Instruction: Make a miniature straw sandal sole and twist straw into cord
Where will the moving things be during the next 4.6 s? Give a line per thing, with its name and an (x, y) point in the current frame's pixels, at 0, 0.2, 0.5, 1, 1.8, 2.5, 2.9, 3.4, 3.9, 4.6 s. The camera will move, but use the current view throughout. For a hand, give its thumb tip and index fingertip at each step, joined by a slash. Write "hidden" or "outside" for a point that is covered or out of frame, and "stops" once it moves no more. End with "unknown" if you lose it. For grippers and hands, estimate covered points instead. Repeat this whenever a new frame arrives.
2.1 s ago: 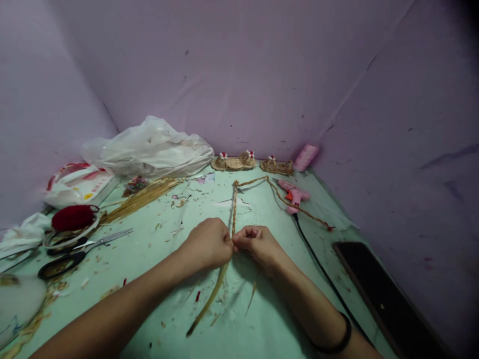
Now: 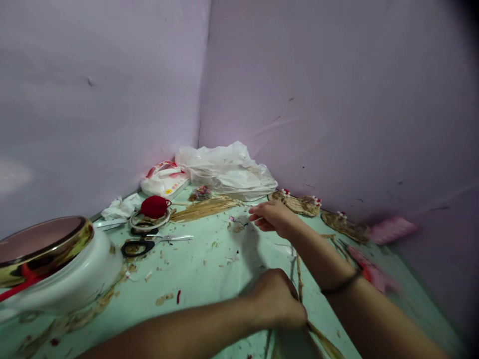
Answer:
braided straw cord: (300, 279) (309, 236) (299, 287) (311, 271) (313, 269) (312, 269) (311, 269) (314, 270) (318, 271) (318, 278)
flat straw strand: hidden (220, 206) (223, 218) outside outside outside outside outside (270, 358) hidden
left hand: (296, 318)/(299, 320) (298, 315)/(304, 317) (297, 319)/(300, 321) (307, 312)/(306, 317) (312, 317)/(306, 320) (307, 315)/(297, 318) (304, 312)/(300, 321) (304, 313)/(305, 320) (314, 319)/(305, 319) outside
right hand: (253, 211)/(250, 214) (236, 198)/(236, 201) (246, 198)/(243, 200) (364, 350)/(363, 353) (309, 319)/(308, 319) (308, 319)/(307, 317) (317, 319)/(315, 327) (308, 348)/(291, 325) (312, 313)/(316, 319) (313, 317)/(315, 323)

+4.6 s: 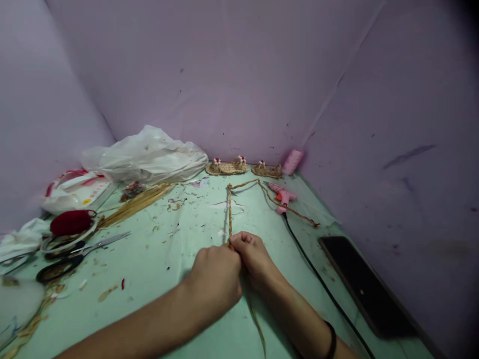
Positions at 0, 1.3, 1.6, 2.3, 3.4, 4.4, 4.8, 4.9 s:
left hand: (239, 267)/(238, 270) (232, 250)/(229, 252) (230, 252)/(225, 253) unknown
right hand: (230, 241)/(232, 244) (231, 256)/(227, 265) (233, 239)/(230, 245) (231, 249)/(234, 249) (231, 261)/(227, 268) (226, 250)/(229, 253) stops

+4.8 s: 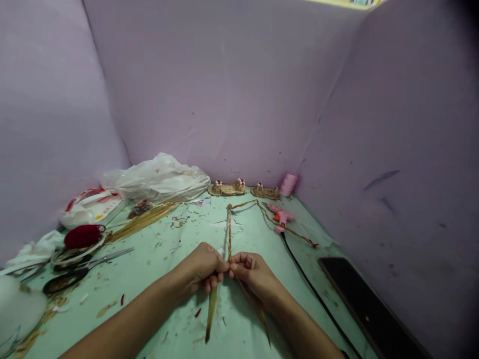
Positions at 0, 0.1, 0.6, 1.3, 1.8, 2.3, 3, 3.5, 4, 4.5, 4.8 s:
left hand: (231, 270)/(231, 276) (227, 270)/(227, 274) (229, 272)/(225, 275) (231, 271)/(227, 274) (233, 295)/(233, 297) unknown
right hand: (226, 265)/(230, 270) (228, 267)/(229, 271) (231, 286)/(228, 295) (230, 269)/(236, 276) (231, 271)/(234, 272) (230, 271)/(233, 273) (239, 284)/(236, 289) (234, 264)/(234, 270) (230, 273)/(232, 275) (228, 275)/(232, 275) (235, 278)/(231, 283)

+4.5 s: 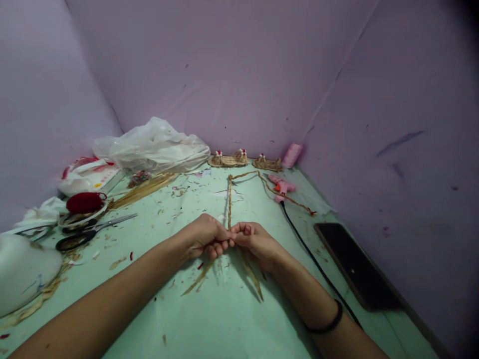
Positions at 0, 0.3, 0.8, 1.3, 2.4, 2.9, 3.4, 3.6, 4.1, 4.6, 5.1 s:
braided straw cord: (230, 204) (229, 205) (230, 206) (228, 207) (227, 209) (226, 210) (230, 179) (233, 224) (225, 206) (233, 207) (233, 208)
flat straw strand: hidden hidden hidden hidden hidden hidden (157, 188) (162, 196) (300, 251) (265, 272) (243, 260)
left hand: (234, 235)/(231, 243) (225, 242)/(223, 244) (230, 241)/(226, 243) (223, 243)/(221, 247) (227, 245)/(227, 248) (231, 250)/(235, 250) (229, 247)/(233, 245) (229, 255)/(234, 252) (224, 244)/(227, 246) (234, 239)/(228, 244) (233, 241)/(228, 248)
right hand: (228, 237)/(231, 237) (234, 240)/(231, 244) (230, 245)/(229, 252) (229, 240)/(233, 242) (227, 242)/(231, 246) (214, 193)/(217, 198) (169, 174)/(171, 178) (176, 171)/(176, 175) (234, 199)/(237, 205) (239, 237)/(236, 239) (234, 243)/(236, 245)

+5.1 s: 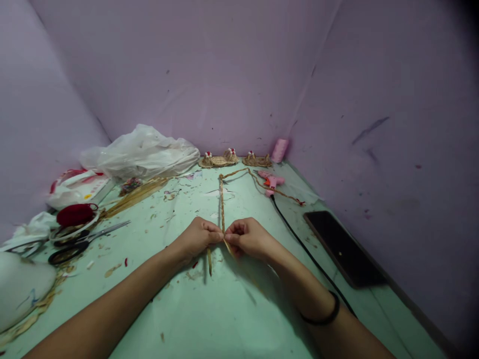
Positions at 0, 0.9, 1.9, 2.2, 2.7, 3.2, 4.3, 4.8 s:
flat straw strand: (235, 254) (241, 281) (201, 292) (202, 297) (170, 344) (199, 308) (209, 311) (192, 296)
left hand: (225, 238)/(220, 245) (220, 240)/(220, 246) (224, 236)/(220, 242) (223, 236)/(220, 245) (223, 256)/(224, 256) (228, 240)/(227, 248) (223, 242)/(218, 245) (220, 248)/(217, 253)
right hand: (227, 239)/(228, 241) (231, 240)/(230, 244) (218, 232)/(227, 229) (219, 236)/(230, 240) (221, 240)/(226, 238) (219, 242)/(224, 239) (228, 234)/(230, 241) (223, 244)/(229, 244)

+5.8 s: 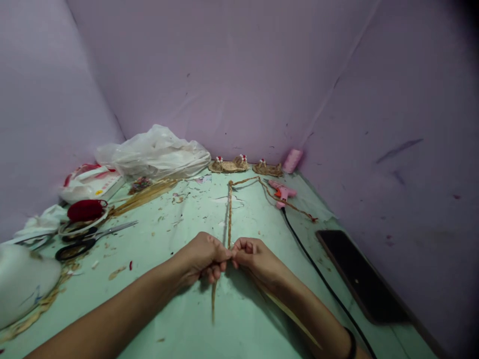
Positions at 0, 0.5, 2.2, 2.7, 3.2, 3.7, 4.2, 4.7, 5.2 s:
braided straw cord: (230, 216) (232, 217) (231, 238) (226, 224) (227, 221) (233, 222) stops
flat straw strand: (288, 312) (241, 319) hidden hidden hidden (236, 343) (239, 342) (245, 337) (242, 338)
flat straw strand: hidden hidden hidden (174, 184) (211, 203) (243, 251) (240, 255) (238, 259) (295, 334)
left hand: (236, 256)/(230, 267) (232, 257)/(228, 264) (226, 267)/(231, 265) (224, 265)/(234, 263) (225, 263)/(234, 263) (238, 257)/(228, 263) stops
right hand: (229, 258)/(234, 259) (239, 259)/(243, 267) unknown

